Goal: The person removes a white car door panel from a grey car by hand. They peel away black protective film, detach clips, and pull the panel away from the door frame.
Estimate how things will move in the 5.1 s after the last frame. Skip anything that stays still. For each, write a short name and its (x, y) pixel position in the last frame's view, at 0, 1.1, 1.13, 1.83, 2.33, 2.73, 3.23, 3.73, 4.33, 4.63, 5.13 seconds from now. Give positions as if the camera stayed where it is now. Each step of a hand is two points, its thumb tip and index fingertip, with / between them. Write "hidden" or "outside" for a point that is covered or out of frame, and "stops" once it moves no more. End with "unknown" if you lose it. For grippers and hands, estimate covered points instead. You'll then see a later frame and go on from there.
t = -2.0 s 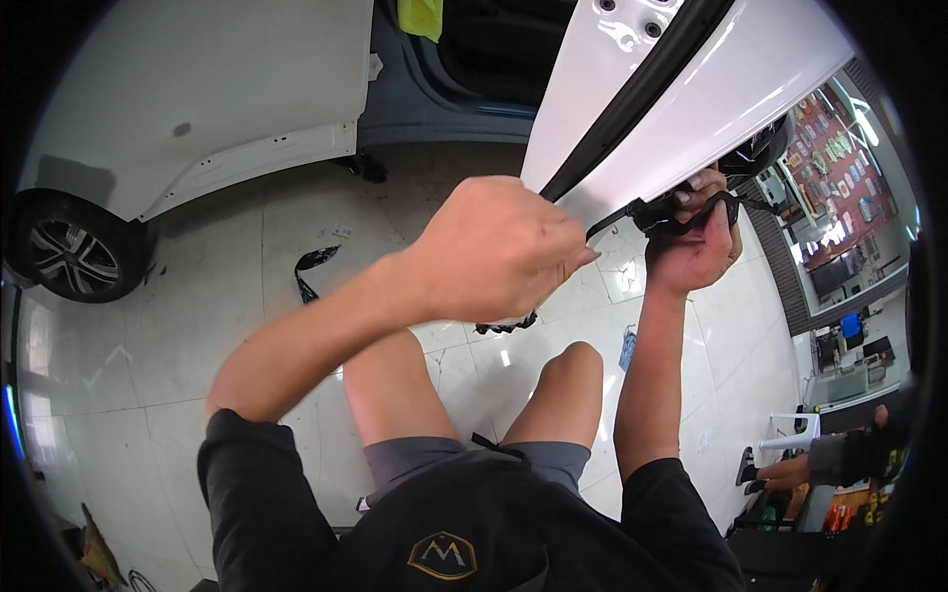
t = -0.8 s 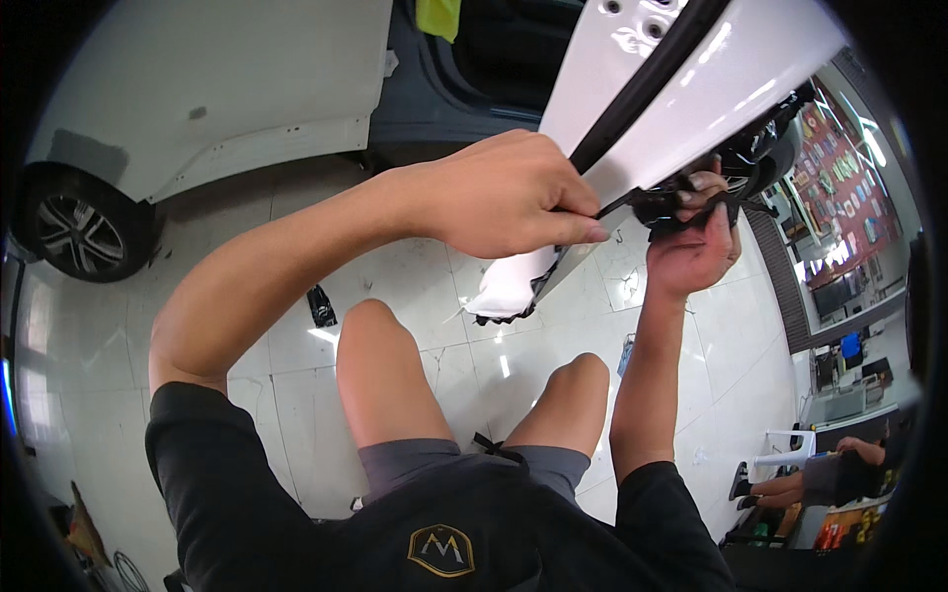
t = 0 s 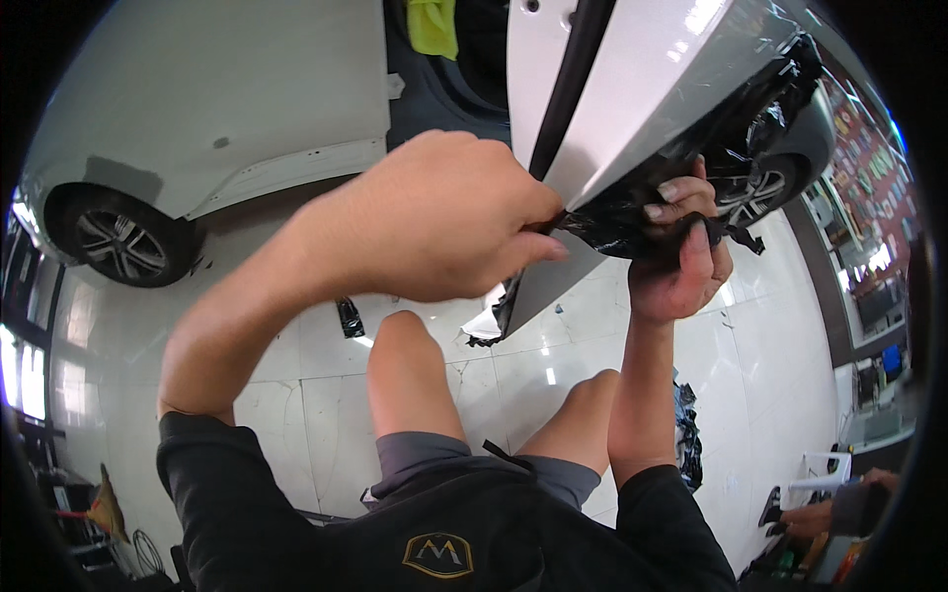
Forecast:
white and grey car door: (644, 111) (655, 100) (654, 101) (654, 107) (645, 112) (652, 93) (772, 110) (748, 98) (706, 160) (682, 153) (563, 250)
black protective film sheet: (704, 163) (719, 140) (718, 129) (740, 136) (737, 204) (780, 196) (854, 205) (809, 176) (769, 235) (711, 186) (689, 274)
left hand: (543, 259)/(497, 227) (556, 277)/(493, 228) (563, 270)/(498, 220) (547, 251)/(529, 278) (527, 269)/(528, 274) (582, 267)/(517, 276) (805, 34)/(622, 17) unknown
right hand: (689, 230)/(649, 213) (674, 213)/(640, 206) (673, 213)/(639, 205) (680, 215)/(645, 191) (662, 276)/(703, 230) (640, 197)/(717, 178) (640, 294)/(680, 259) (621, 291)/(630, 258) (661, 303)/(665, 289) (714, 278)/(718, 252) (461, 319)/(521, 343)

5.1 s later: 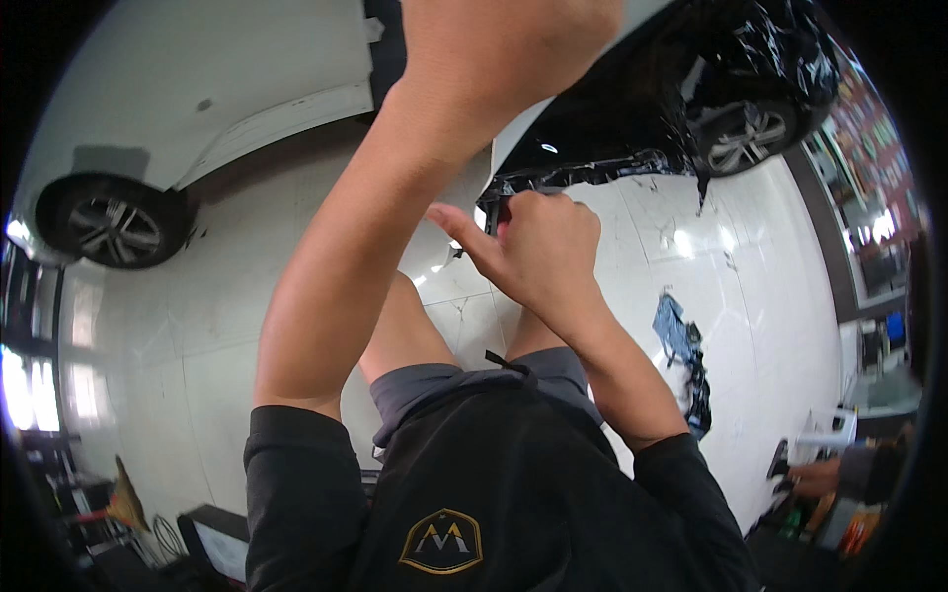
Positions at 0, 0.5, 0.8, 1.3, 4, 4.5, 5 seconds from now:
white and grey car door: (541, 111) (494, 137) (503, 146) (504, 161) hidden hidden (492, 150)
black protective film sheet: (674, 104) (625, 119) (656, 121) (587, 139) stops
right hand: (446, 218)/(514, 244) (496, 190)/(528, 227) (545, 206)/(568, 235) (459, 288)/(482, 275) (456, 252)/(442, 253) (465, 244)/(452, 249) (469, 242)/(462, 250)

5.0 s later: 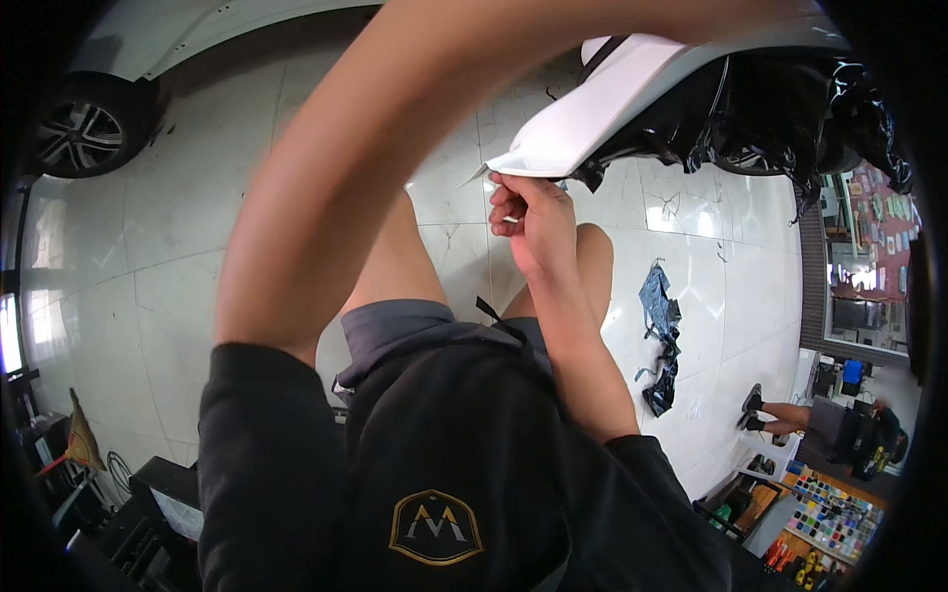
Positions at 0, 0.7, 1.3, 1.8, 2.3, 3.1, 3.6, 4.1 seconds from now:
white and grey car door: (630, 81) (653, 89) stops
right hand: (510, 172)/(497, 179) (510, 228)/(494, 225) (502, 246)/(487, 244) (499, 251)/(485, 249) (497, 252)/(483, 251) (494, 253)/(480, 250) (486, 250)/(471, 248) (484, 225)/(474, 221)

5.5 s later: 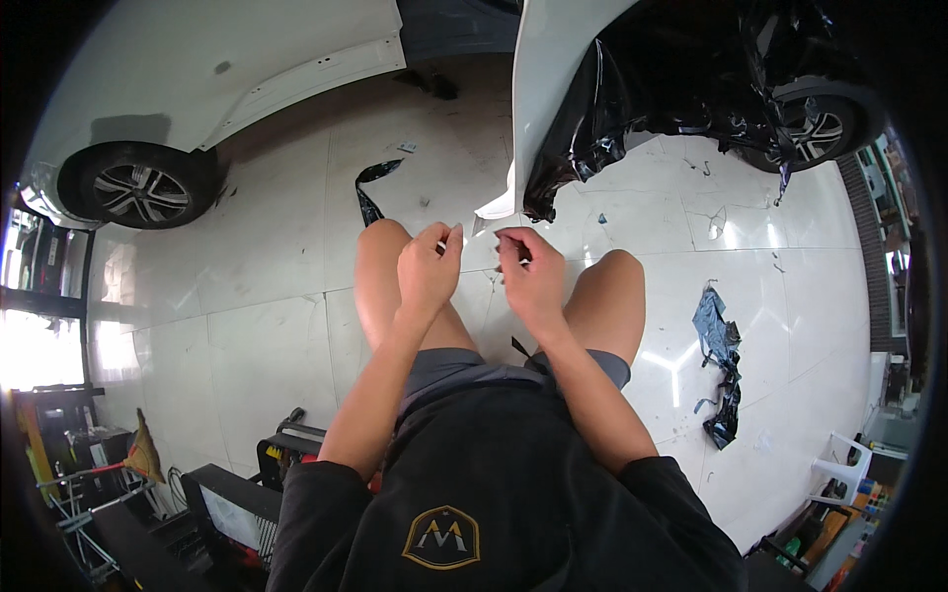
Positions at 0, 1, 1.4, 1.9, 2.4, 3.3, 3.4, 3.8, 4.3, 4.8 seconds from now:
white and grey car door: (560, 59) (560, 59) (560, 59) (560, 59) (560, 59) (560, 59) (560, 59) (560, 59) (560, 59) (591, 74)
left hand: (459, 233)/(452, 244) (497, 249)/(504, 216) (494, 247)/(501, 212) (492, 242)/(501, 213) stops
right hand: (504, 240)/(500, 234) (490, 223)/(482, 227) (493, 219)/(490, 227) (493, 225)/(496, 220) (488, 216)/(490, 217) (487, 221)/(482, 221) (486, 222)/(482, 223) (491, 220)/(493, 221) (504, 238)/(493, 237) (499, 223)/(482, 223)

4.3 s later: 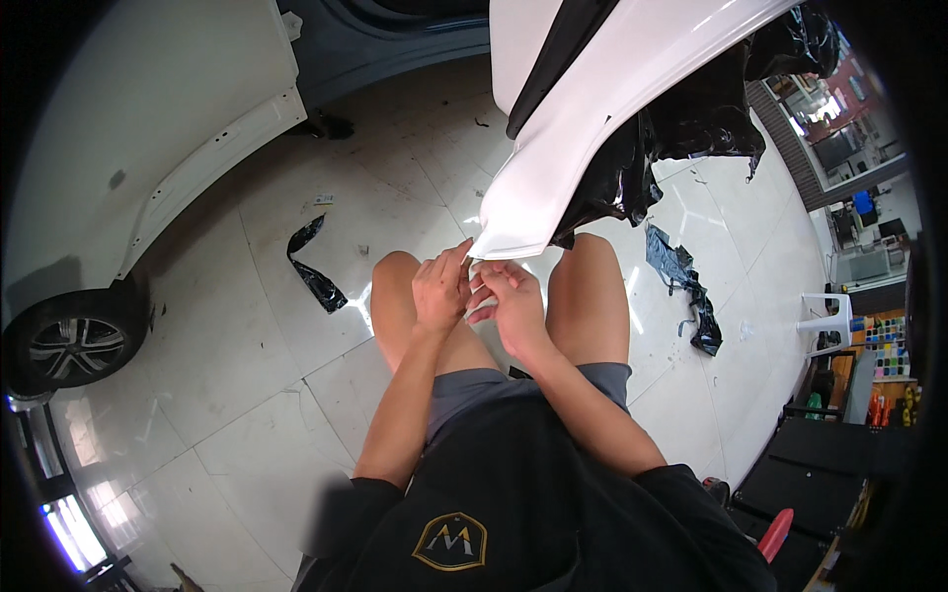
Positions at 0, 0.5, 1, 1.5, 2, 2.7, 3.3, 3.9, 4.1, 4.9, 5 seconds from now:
white and grey car door: (607, 81) (562, 100) (459, 83) (371, 80) (313, 58) (256, 51) (347, 33) outside outside outside outside
black protective film sheet: (693, 118) (693, 118) (693, 118) (617, 113) (563, 93) (574, 88) (557, 73) (667, 58) (667, 58) outside outside
left hand: (468, 267)/(470, 242) (470, 272)/(467, 242) (445, 274)/(439, 272) (426, 282)/(421, 281) (424, 283)/(420, 290) (437, 271)/(434, 273) (459, 268)/(440, 263) (529, 239)/(494, 191) (536, 233)/(525, 201) (488, 280)/(438, 267) (535, 253)/(478, 248)
right hand: (487, 268)/(474, 270) (481, 256)/(468, 264) (458, 256)/(463, 274) (469, 263)/(459, 281) (454, 263)/(457, 277) (525, 242)/(531, 266) (498, 255)/(502, 236) (638, 270)/(639, 245) (623, 236)/(627, 211) (565, 271)/(543, 257) (568, 249)/(550, 238)

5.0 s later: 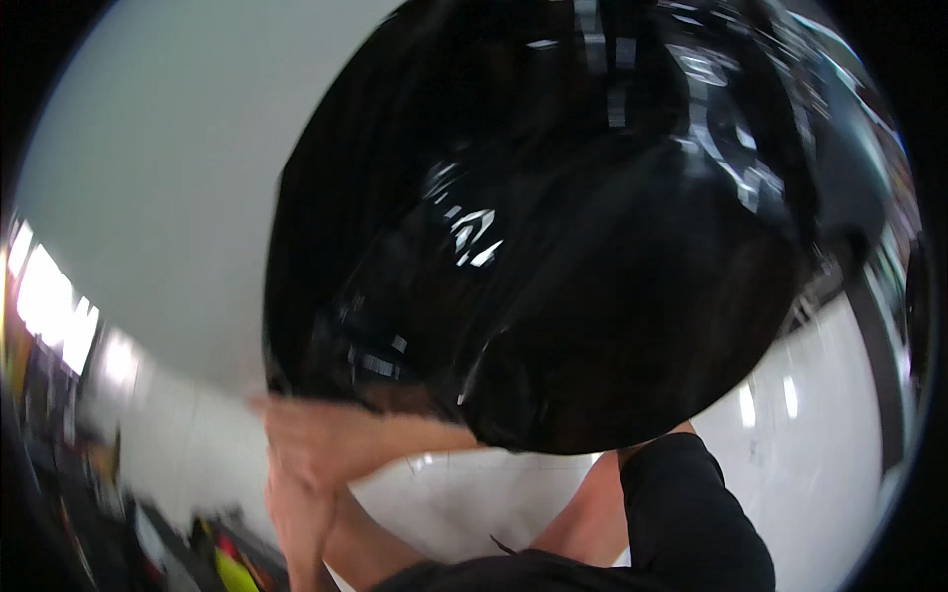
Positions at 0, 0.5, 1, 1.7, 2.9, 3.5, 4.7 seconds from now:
white and grey car door: (274, 170) (483, 195) (469, 200) (548, 266) stops
black protective film sheet: (541, 237) (451, 128) (436, 119) (554, 319) stops
small scrap of film: hidden hidden hidden hidden (518, 420) (572, 346) (560, 359)
left hand: (324, 459)/(294, 432) (292, 465)/(293, 477) (293, 468)/(298, 486) (385, 429)/(397, 435) (508, 414)/(509, 411) (581, 342)/(582, 346) (556, 371)/(566, 370)
right hand: (306, 464)/(299, 450) (292, 451)/(286, 441) (294, 460)/(293, 454) (483, 493)/(454, 494) (517, 412)/(522, 424) (593, 368)/(598, 385) (562, 361)/(561, 362)

